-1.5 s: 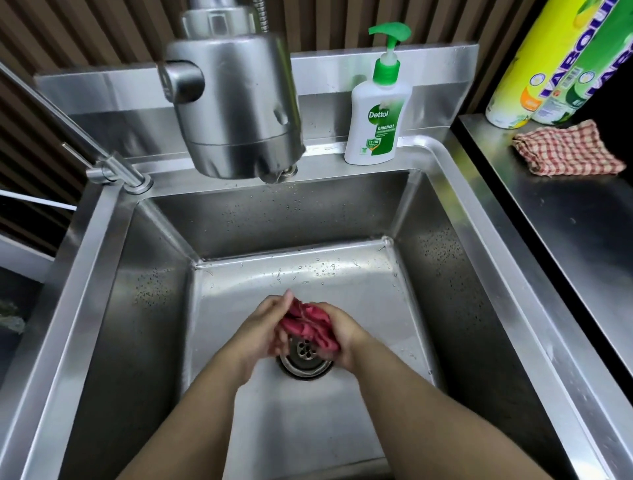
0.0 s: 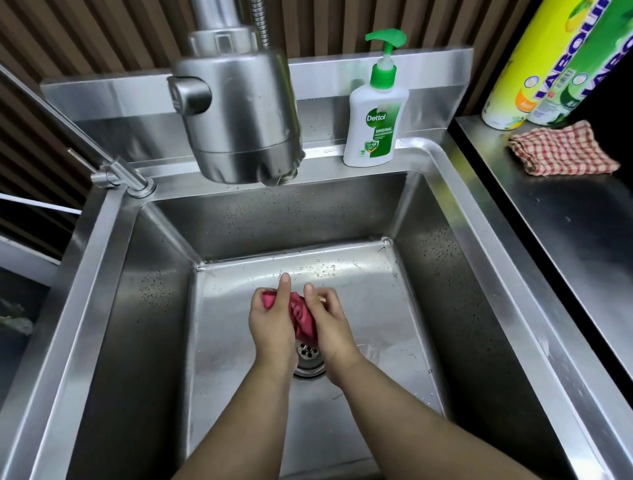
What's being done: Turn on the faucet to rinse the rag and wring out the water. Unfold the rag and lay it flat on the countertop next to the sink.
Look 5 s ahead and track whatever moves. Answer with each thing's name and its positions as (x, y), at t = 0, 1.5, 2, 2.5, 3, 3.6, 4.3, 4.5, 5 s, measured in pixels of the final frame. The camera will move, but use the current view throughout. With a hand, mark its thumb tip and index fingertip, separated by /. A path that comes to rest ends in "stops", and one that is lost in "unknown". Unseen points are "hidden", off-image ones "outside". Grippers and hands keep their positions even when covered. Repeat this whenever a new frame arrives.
pink rag: (298, 316) (302, 331) (313, 316) (307, 321) (305, 320) (306, 330) (351, 314) (435, 299) outside
left hand: (285, 274)/(286, 298) (267, 273)/(288, 309) (301, 268)/(323, 297) (298, 272)/(296, 303) (271, 255)/(291, 299) (262, 267)/(291, 307) (332, 268)/(332, 281) (429, 283)/(419, 275) outside
right hand: (303, 285)/(299, 303) (305, 285)/(304, 319) (311, 273)/(287, 303) (301, 281)/(286, 323) (313, 274)/(306, 309) (308, 286)/(307, 325) (365, 293)/(377, 300) (461, 288)/(472, 294) outside

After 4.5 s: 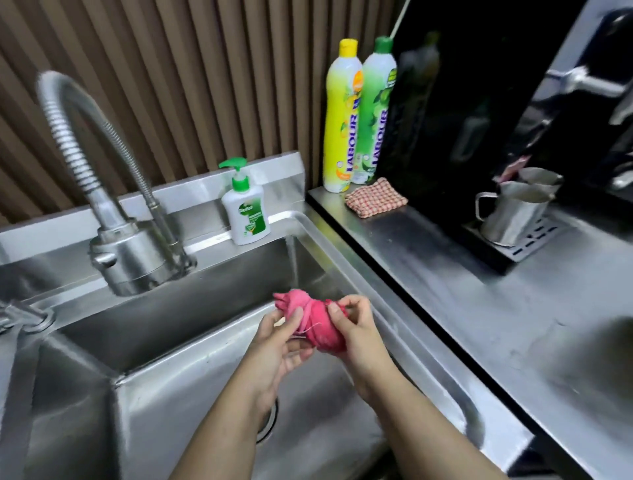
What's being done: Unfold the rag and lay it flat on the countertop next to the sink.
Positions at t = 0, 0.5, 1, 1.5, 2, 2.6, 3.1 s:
pink rag: (314, 321) (483, 265) (514, 244) (509, 244) (512, 231) (496, 242) (463, 276)
left hand: (302, 312)/(303, 308) (476, 245)/(456, 255) (506, 237)/(488, 232) (493, 252)/(487, 228) (517, 225)/(486, 227) (487, 244)/(478, 226) (443, 251)/(441, 245)
right hand: (327, 307)/(334, 308) (492, 280)/(483, 270) (531, 258)/(524, 261) (528, 247)/(526, 263) (523, 243)/(523, 234) (562, 250)/(511, 244) (488, 285)/(502, 266)

